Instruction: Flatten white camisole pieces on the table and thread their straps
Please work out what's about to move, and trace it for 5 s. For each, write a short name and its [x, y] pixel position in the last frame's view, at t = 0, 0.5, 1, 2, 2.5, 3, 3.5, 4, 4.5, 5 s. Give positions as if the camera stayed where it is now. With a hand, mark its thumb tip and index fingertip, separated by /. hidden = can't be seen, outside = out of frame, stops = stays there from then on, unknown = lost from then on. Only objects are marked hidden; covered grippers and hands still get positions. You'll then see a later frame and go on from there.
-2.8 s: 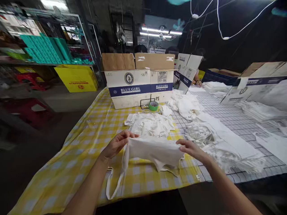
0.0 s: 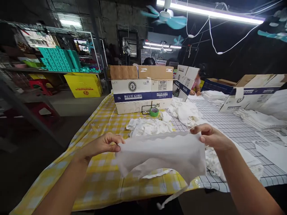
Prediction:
white camisole: [162, 154] [160, 165] [157, 174] [152, 162] [153, 161] [147, 161] [147, 157] [148, 160] [153, 159] [152, 160]

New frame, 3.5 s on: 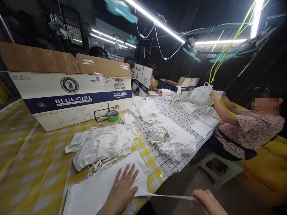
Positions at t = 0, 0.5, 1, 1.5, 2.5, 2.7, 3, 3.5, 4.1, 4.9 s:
white camisole: [105, 188] [106, 194] [112, 190] [112, 192] [109, 193] [109, 194] [109, 193] [109, 193] [111, 192] [112, 197]
left hand: [134, 186]/[139, 171] [137, 187]/[141, 171] [156, 186]/[160, 197] [146, 183]/[152, 195] [131, 183]/[132, 183] [132, 183]/[133, 182] [132, 183]/[133, 183] [131, 183]/[132, 185] [131, 193]/[133, 183] unknown
right hand: [195, 196]/[196, 204] [200, 180]/[197, 181] [159, 185]/[153, 186] [149, 188]/[146, 190] [140, 179]/[136, 182] [139, 178]/[134, 182] [140, 177]/[134, 181] [136, 178]/[132, 183] [156, 201]/[151, 193] outside

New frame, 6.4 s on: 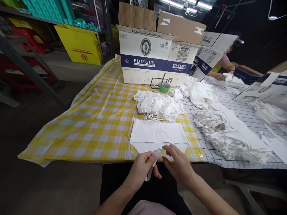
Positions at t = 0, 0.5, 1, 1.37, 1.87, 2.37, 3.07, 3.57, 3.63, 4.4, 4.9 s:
white camisole: [158, 136] [159, 134] [158, 134] [158, 133] [159, 133] [159, 134] [158, 137] [140, 147] [126, 148] [96, 122] [96, 116]
left hand: [158, 154]/[160, 162] [149, 144]/[150, 140] [151, 142]/[149, 141] [151, 138]/[151, 139] [151, 138]/[151, 140] [149, 142]/[151, 140] [137, 126]/[134, 127] [91, 147]/[93, 144] [64, 150]/[62, 152] [66, 109]/[66, 112] [80, 120]/[78, 112]
right hand: [166, 155]/[162, 148] [161, 145]/[156, 144] [157, 138]/[154, 140] [158, 139]/[153, 139] [157, 138]/[153, 139] [158, 138]/[151, 137] [179, 125]/[182, 127] [178, 147]/[173, 143] [171, 151]/[166, 147] [125, 114]/[125, 116] [117, 133]/[114, 123]

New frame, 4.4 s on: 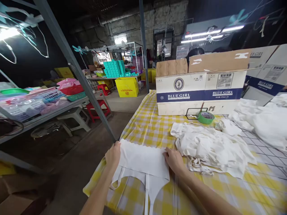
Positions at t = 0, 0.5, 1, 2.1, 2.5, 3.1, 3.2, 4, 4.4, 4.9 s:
white camisole: hidden hidden hidden hidden [200, 136] [208, 138] [210, 138] [249, 120] outside outside
left hand: [120, 144]/[119, 145] [127, 155]/[127, 146] [107, 198]/[110, 186] outside/[99, 201] [161, 189]/[161, 170] [187, 129]/[186, 132] [193, 120]/[191, 121] [209, 84]/[204, 89] [185, 150]/[190, 141] [174, 187]/[180, 172]
right hand: [167, 153]/[166, 154] [162, 182]/[158, 166] [173, 207]/[169, 203] [166, 179]/[159, 170] [222, 138]/[220, 133] [247, 143]/[245, 146] [242, 141]/[237, 135] outside unknown

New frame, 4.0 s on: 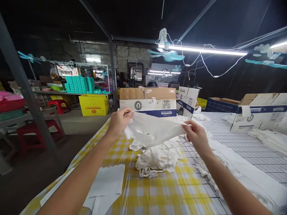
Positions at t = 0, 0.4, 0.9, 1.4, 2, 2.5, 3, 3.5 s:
white camisole: [155, 130] [151, 192] outside outside [152, 206] outside [158, 199] [166, 208]
left hand: [133, 112]/[133, 114] [125, 156]/[129, 148] [120, 198]/[129, 182] [124, 196]/[129, 181] [159, 177]/[160, 182] [154, 168]/[154, 170] outside outside
right hand: [183, 125]/[183, 126] outside [160, 205]/[159, 206] [165, 191]/[169, 200] [164, 164]/[166, 170] [160, 195]/[156, 179] [179, 168]/[172, 164] [192, 182]/[183, 179]

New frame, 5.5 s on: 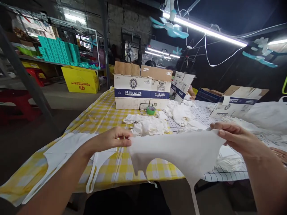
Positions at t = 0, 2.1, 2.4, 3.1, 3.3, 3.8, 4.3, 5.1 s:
white camisole: [176, 152] [156, 168] [153, 164] [151, 159] [150, 159] [149, 153] [151, 152] [147, 153]
left hand: [132, 143]/[127, 147] [124, 155]/[127, 149] [137, 146]/[141, 147] [130, 145]/[132, 137] [130, 146]/[131, 138] [133, 147]/[135, 137] [150, 156]/[154, 147] [166, 165]/[171, 156]

